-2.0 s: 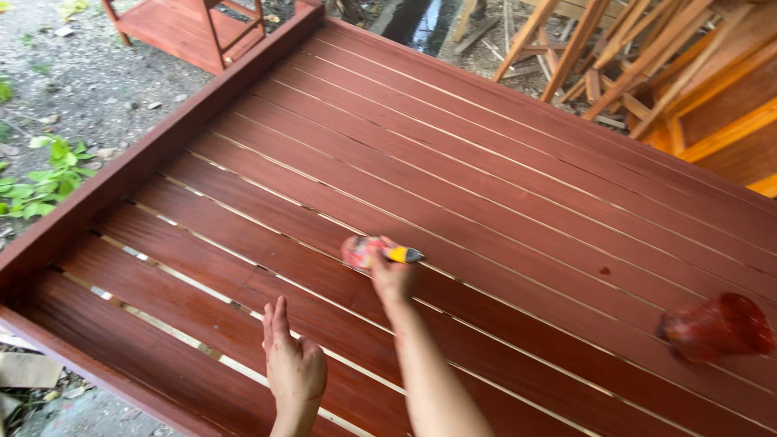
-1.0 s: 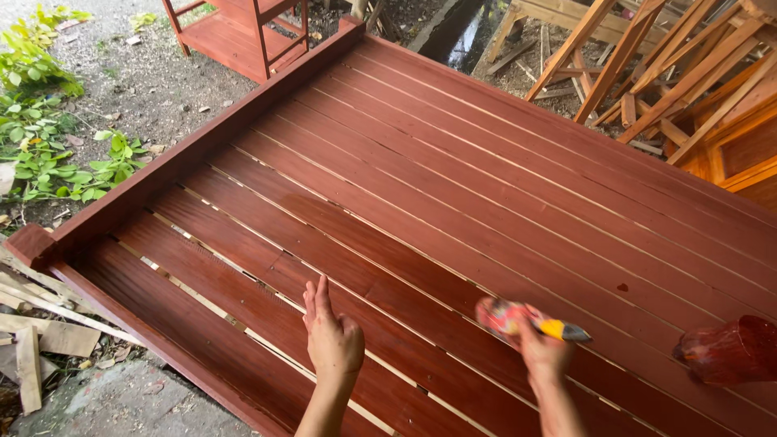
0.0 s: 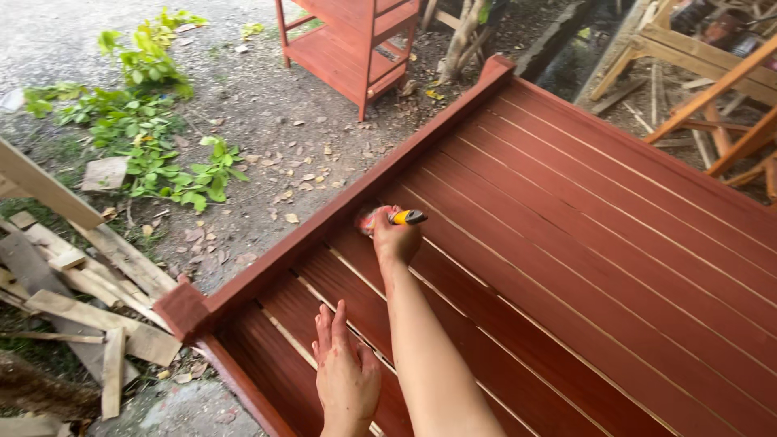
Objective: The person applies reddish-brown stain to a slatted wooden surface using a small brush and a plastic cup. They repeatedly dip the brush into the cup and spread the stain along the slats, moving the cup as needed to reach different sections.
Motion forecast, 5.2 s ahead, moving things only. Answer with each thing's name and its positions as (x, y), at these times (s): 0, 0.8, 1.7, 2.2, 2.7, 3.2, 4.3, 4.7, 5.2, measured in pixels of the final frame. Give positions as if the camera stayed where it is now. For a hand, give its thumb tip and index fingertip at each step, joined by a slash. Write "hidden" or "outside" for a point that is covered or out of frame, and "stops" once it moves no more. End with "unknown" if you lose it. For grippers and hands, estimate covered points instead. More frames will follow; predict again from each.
paintbrush with yellow handle: (386, 218) (400, 215) (612, 423) outside outside outside outside outside outside
left hand: (358, 348)/(337, 302) (347, 336)/(328, 294) (477, 388)/(473, 331) outside/(654, 425) outside outside outside outside (591, 427)/(596, 379)
right hand: (383, 208)/(389, 214) (398, 205)/(402, 212) (610, 414)/(614, 417) outside outside outside outside outside outside

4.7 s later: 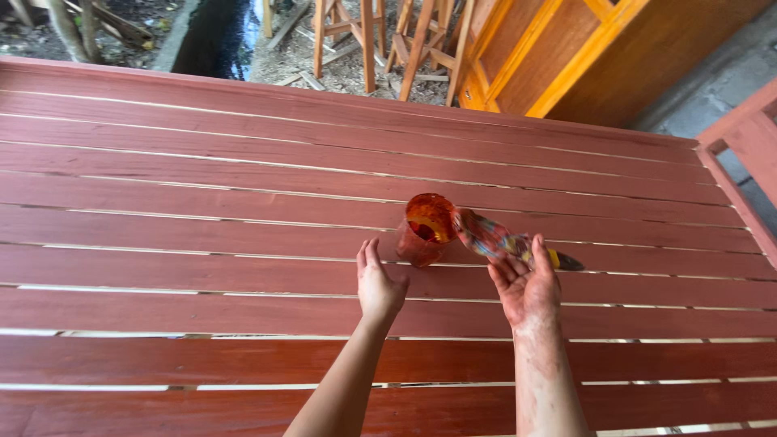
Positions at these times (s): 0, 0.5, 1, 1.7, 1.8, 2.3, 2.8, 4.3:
paintbrush with yellow handle: (510, 244) (288, 277) outside outside outside (161, 272) (430, 312) (133, 313)
left hand: (405, 280)/(376, 239) (153, 343)/(140, 301) outside outside outside outside (189, 350)/(182, 298) outside
right hand: (540, 241)/(523, 244) (296, 270)/(299, 269) outside outside outside (151, 263)/(171, 261) (420, 306)/(431, 308) (109, 316)/(127, 293)

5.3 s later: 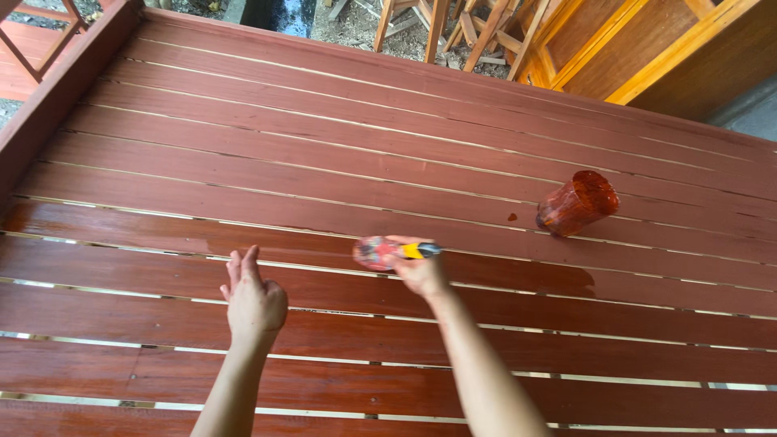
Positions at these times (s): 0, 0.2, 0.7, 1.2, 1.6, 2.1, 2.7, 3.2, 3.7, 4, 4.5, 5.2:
paintbrush with yellow handle: (393, 252) (301, 246) (295, 237) (104, 225) (249, 234) (87, 184) (87, 207) (72, 198) (93, 186) (179, 200) (371, 248) (610, 294)
left hand: (264, 286)/(250, 247) (210, 289)/(195, 247) (131, 293)/(107, 253) (61, 309)/(29, 267) (93, 293)/(66, 252) (77, 313)/(46, 271) (35, 311)/outside (36, 298)/(6, 266) (45, 288)/(18, 254) (83, 288)/(59, 249) (281, 285)/(273, 245) (489, 306)/(477, 270)
right hand: (384, 258)/(387, 241) (294, 254)/(296, 236) (284, 243)/(284, 226) (95, 229)/(107, 209) (235, 238)/(240, 218) (66, 186)/(81, 175) (62, 196)/(84, 190) (51, 202)/(66, 201) (69, 182)/(90, 173) (167, 200)/(184, 192) (364, 249)/(376, 239) (603, 295)/(615, 293)

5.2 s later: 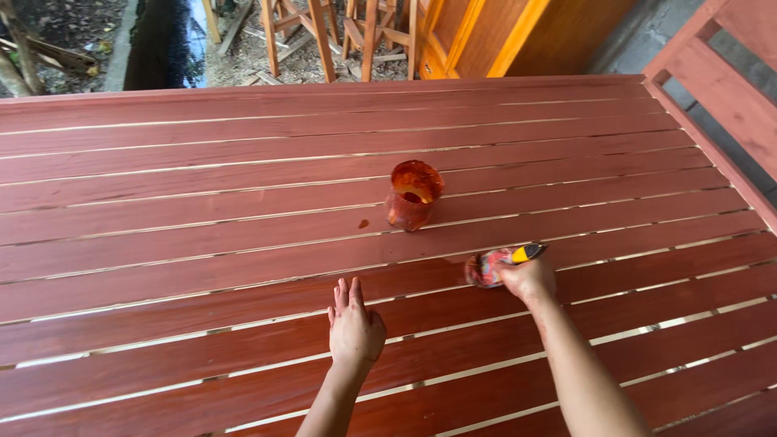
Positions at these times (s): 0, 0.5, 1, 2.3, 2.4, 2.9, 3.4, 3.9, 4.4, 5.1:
paintbrush with yellow handle: (501, 262) (510, 274) (510, 290) (472, 280) (523, 277) (488, 266) (303, 286) (546, 260) (479, 169) (441, 180)
red-stained plastic cup: (414, 194) (410, 201) (410, 198) (423, 208) (425, 204) stops
left hand: (369, 312)/(352, 278) (420, 248)/(375, 198) (424, 226)/(384, 195) (422, 255)/(368, 207) (411, 259)/(363, 211) (320, 282)/(294, 238) (246, 363)/(210, 320) (344, 314)/(322, 273) (427, 245)/(377, 201) (436, 231)/(402, 204)
right hand: (494, 265)/(507, 259) (508, 286)/(504, 259) (513, 301)/(498, 271) (470, 292)/(457, 277) (521, 288)/(508, 271) (484, 273)/(483, 247) (291, 289)/(295, 271) (543, 256)/(547, 250) (475, 169)/(475, 160) (427, 180)/(435, 174)

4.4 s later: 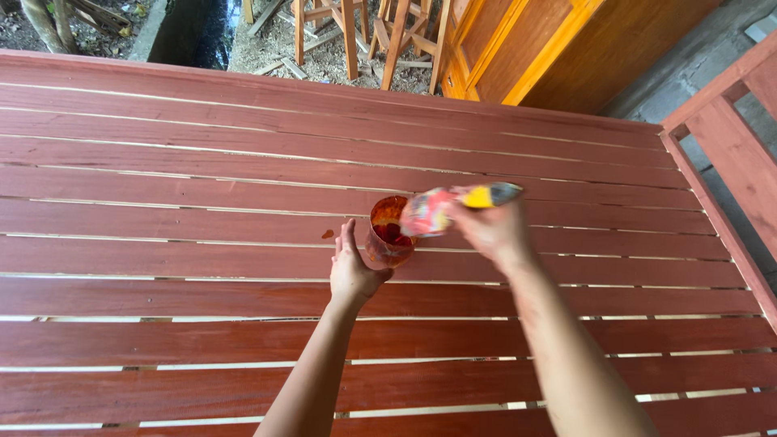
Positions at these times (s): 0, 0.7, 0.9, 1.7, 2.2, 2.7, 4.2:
paintbrush with yellow handle: (455, 205) (413, 210) (421, 207) (564, 294) (604, 302) (732, 306) (624, 316)
left hand: (392, 273)/(349, 218) (405, 260)/(375, 225) (402, 260)/(374, 226) (388, 302)/(366, 279) (515, 302)/(506, 276) (547, 309)/(543, 281) (518, 320)/(516, 289)
right hand: (450, 205)/(454, 195) (398, 208)/(409, 202) (410, 208)/(419, 195) (576, 288)/(564, 289) (606, 299)/(606, 291) (717, 308)/(731, 293) (616, 313)/(623, 297)

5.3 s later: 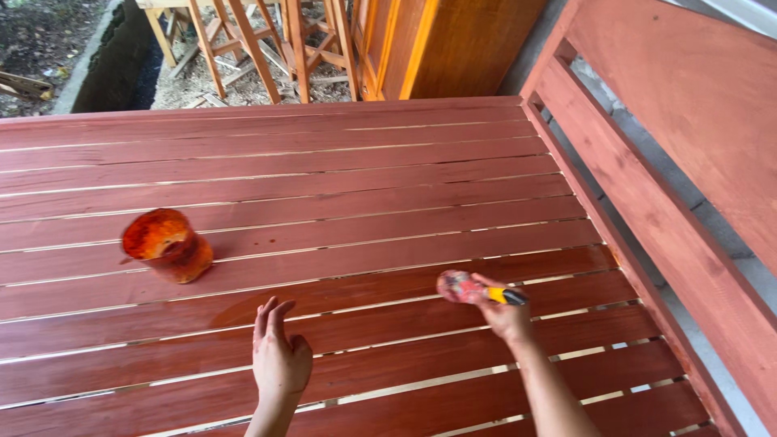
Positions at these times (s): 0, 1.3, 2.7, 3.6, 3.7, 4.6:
paintbrush with yellow handle: (477, 290) (534, 269) (475, 273) (5, 346) outside (442, 274)
left hand: (290, 338)/(290, 300) (324, 315)/(320, 278) (323, 341)/(324, 296) outside outside (48, 406)/(45, 353)
right hand: (471, 296)/(475, 277) (526, 272)/(536, 256) (465, 276)/(470, 261) outside/(7, 333) outside (432, 271)/(451, 264)

